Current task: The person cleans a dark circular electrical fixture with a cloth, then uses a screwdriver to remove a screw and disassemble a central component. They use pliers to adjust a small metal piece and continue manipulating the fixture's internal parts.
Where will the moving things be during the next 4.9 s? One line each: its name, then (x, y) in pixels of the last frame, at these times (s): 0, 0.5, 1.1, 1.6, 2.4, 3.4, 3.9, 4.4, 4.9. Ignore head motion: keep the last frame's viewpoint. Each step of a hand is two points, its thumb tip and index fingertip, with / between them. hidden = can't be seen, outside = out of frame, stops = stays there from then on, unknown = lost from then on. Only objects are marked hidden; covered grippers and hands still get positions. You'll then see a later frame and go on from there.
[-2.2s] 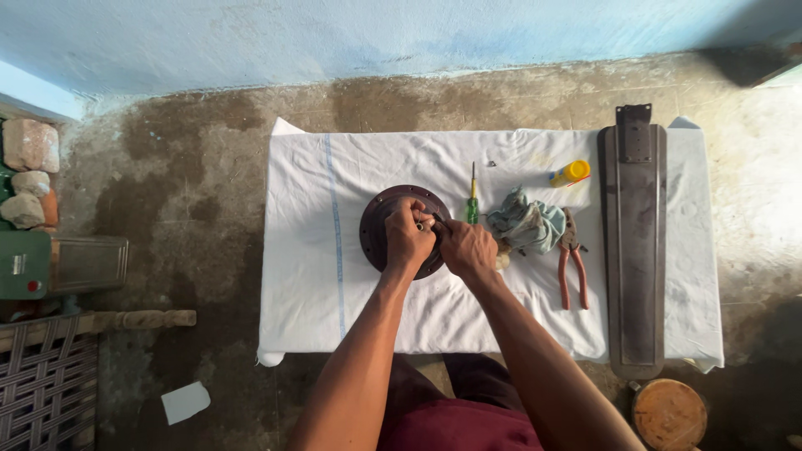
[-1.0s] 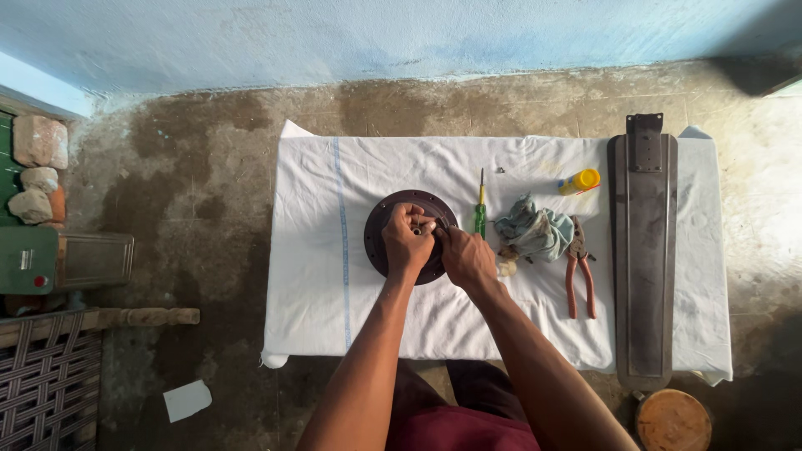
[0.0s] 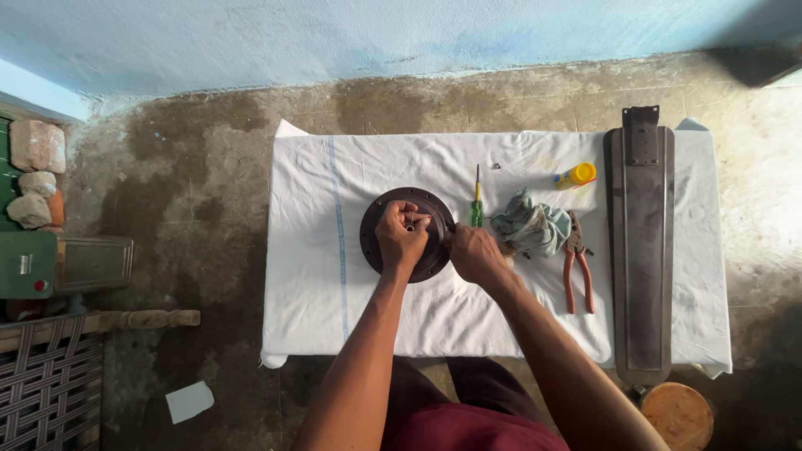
dark round fan motor housing: (407, 234) (408, 236) (406, 233) (406, 234) (405, 234) (386, 231) (400, 244) stops
wire cutter with red and black handles: (451, 239) (454, 261) (448, 236) (446, 235) (439, 227) (472, 235) (487, 239) (464, 238) (448, 240)
yellow oil bottle with red nozzle: (578, 177) (578, 177) (578, 177) (578, 177) (578, 177) (626, 132) (595, 145) stops
left hand: (427, 218)/(416, 209) (427, 215)/(414, 207) (427, 218)/(415, 206) (427, 218)/(416, 207) (425, 218)/(416, 207) (400, 228)/(393, 227) (415, 225)/(405, 217) (408, 231)/(403, 213) (407, 237)/(404, 203)
right hand: (447, 234)/(458, 244) (447, 233)/(451, 253) (451, 237)/(456, 248) (448, 237)/(453, 245) (438, 219)/(450, 237) (542, 173)/(550, 176) (476, 242)/(485, 246) (452, 231)/(458, 234) (428, 237)/(435, 228)

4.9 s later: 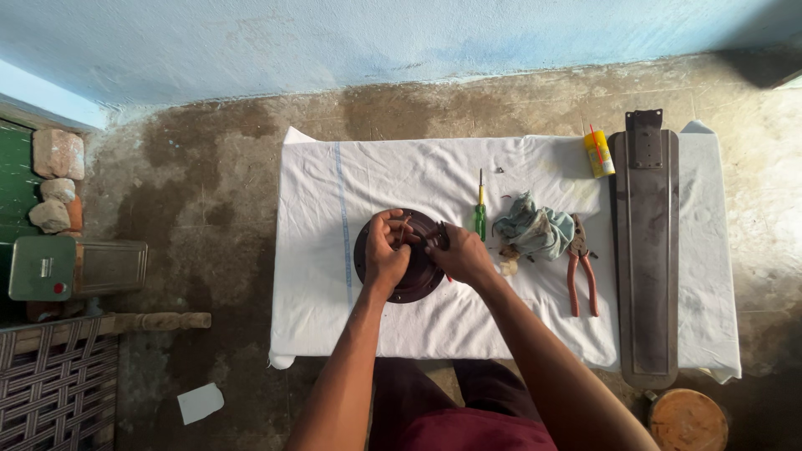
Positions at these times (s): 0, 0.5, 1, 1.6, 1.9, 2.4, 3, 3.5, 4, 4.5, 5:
dark round fan motor housing: (401, 256) (401, 258) (399, 258) (395, 255) (393, 256) (393, 256) (393, 256) (393, 256) (392, 257) (389, 267) (392, 265)
wire cutter with red and black handles: (446, 251) (443, 252) (439, 240) (428, 244) (424, 245) (422, 243) (424, 242) (424, 241) (421, 240) (443, 251) (463, 261)
left hand: (405, 247)/(402, 214) (412, 245)/(399, 212) (420, 238)/(398, 217) (416, 236)/(396, 219) (415, 238)/(395, 220) (415, 237)/(397, 221) (416, 237)/(397, 222) (420, 242)/(407, 224) (418, 238)/(406, 223) (415, 245)/(404, 233) (415, 248)/(398, 230)
right hand: (426, 248)/(433, 238) (422, 244)/(432, 244) (425, 234)/(430, 240) (438, 262)/(444, 247) (437, 262)/(440, 245) (432, 260)/(439, 246) (430, 246)/(441, 245) (435, 248)/(444, 247) (423, 242)/(441, 246) (532, 210)/(543, 214) (458, 253)/(464, 251)

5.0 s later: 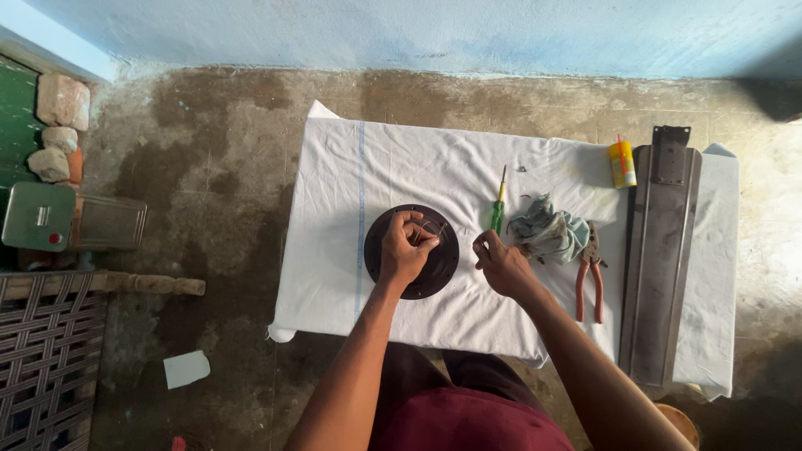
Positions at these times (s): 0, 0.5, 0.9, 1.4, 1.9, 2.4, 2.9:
wire cutter with red and black handles: (484, 254) (502, 267) (513, 261) stops
right hand: (477, 246)/(481, 246) (486, 253)/(498, 246) (443, 240)/(447, 233) (435, 228)/(441, 227) (440, 233)/(443, 227) stops

